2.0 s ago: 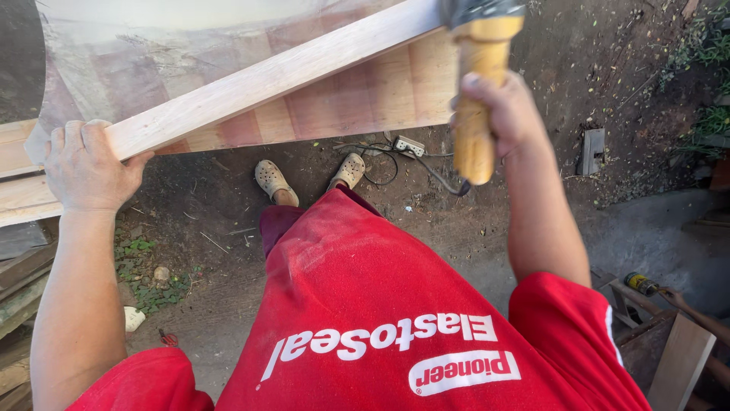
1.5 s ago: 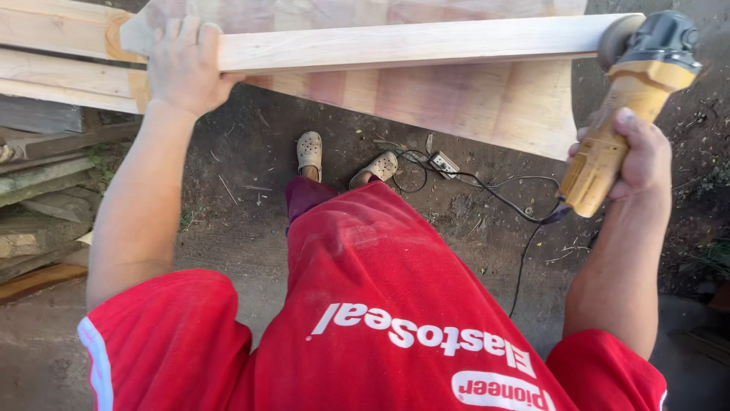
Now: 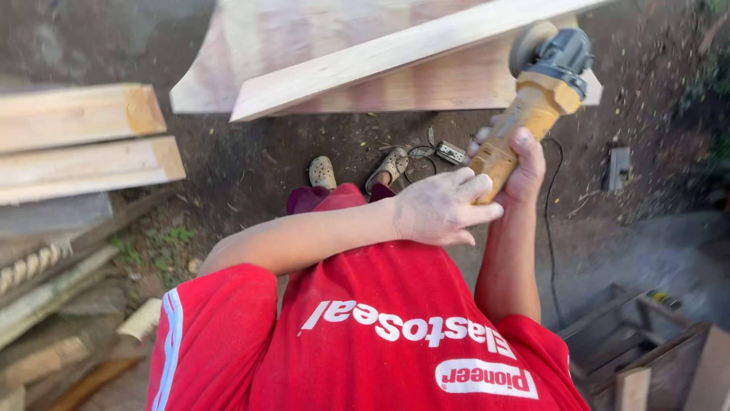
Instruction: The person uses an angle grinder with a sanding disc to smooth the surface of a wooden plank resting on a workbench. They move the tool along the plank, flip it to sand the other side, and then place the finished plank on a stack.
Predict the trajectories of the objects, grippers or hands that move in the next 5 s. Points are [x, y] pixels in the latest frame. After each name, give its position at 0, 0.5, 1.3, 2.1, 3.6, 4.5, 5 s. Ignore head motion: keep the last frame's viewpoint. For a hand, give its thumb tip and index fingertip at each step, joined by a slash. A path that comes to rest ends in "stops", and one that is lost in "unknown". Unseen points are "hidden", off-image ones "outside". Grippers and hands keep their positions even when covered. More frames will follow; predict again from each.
yellow angle grinder: [534, 108] [613, 154] [549, 104] [528, 73] hidden hidden hidden
pale mitered wooden plank: [416, 48] [401, 30] [283, 59] [311, 87] [424, 89] [536, 180] [490, 121]
left hand: [466, 244]/[495, 213] [421, 59]/outside [318, 95]/[300, 40] [276, 133]/[239, 110] [334, 119]/[319, 82] [512, 174]/[505, 149] [486, 134]/[488, 117]
right hand: [521, 136]/[498, 122] [590, 175]/[577, 143] [523, 123]/[536, 107] [485, 109]/[546, 96] [477, 178]/[516, 170] [403, 308]/[399, 311] [402, 318]/[400, 304]

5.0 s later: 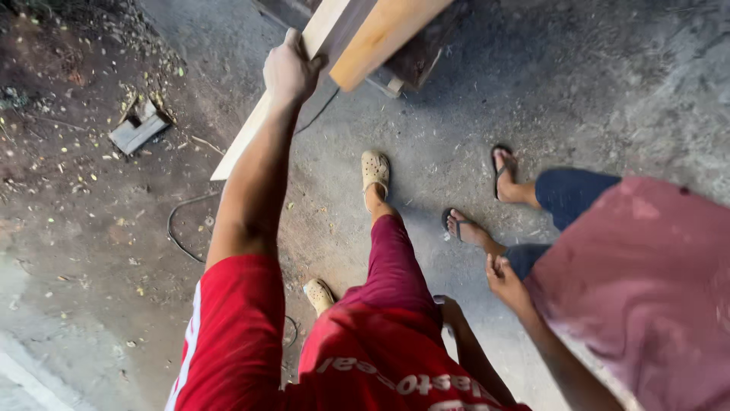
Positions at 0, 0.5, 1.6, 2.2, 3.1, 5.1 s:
left hand: [326, 64]/[303, 55] [322, 34]/[317, 23] [324, 281]/[321, 278] [281, 303]/[289, 299] [229, 292]/[216, 288] unknown
right hand: [502, 258]/[486, 249] [437, 276]/[434, 270] [263, 221]/[263, 200] [60, 191]/[38, 173] [135, 338]/[121, 340] outside

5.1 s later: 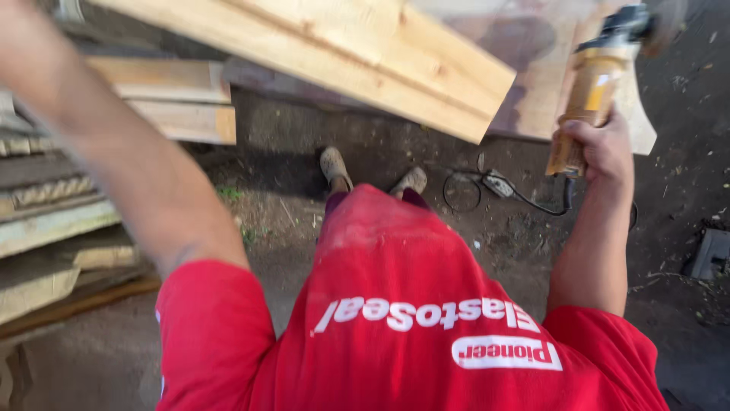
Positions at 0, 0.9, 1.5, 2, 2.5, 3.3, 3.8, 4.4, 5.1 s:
yellow angle grinder: [599, 86] [558, 179] [456, 116] [350, 159] [362, 162] [403, 164] [406, 164] [426, 161] [372, 161]
right hand: [569, 131]/[583, 107] [525, 208]/[537, 169] [420, 151]/[426, 123] [337, 198]/[340, 169] [346, 195]/[351, 164] [381, 202]/[390, 171] [385, 198]/[393, 169] [402, 189]/[409, 168] [356, 202]/[364, 166]

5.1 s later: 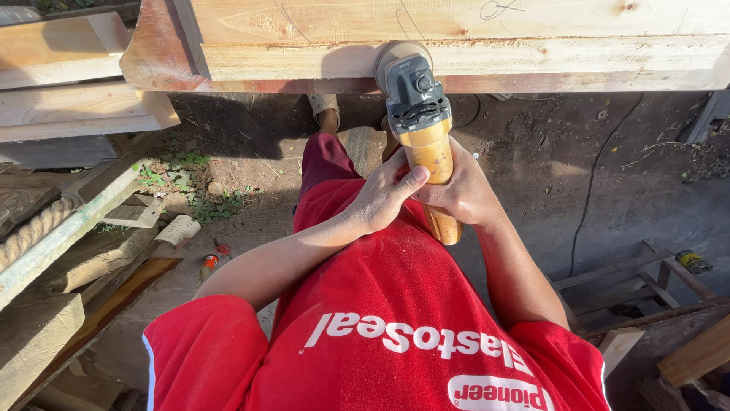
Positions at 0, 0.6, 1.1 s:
yellow angle grinder: [422, 135] [418, 133] [487, 134]
left hand: [425, 169]/[432, 151] [423, 163]/[433, 147] [480, 156]/[480, 149]
right hand: [414, 194]/[416, 145] [411, 192]/[414, 144] [461, 180]/[466, 145]

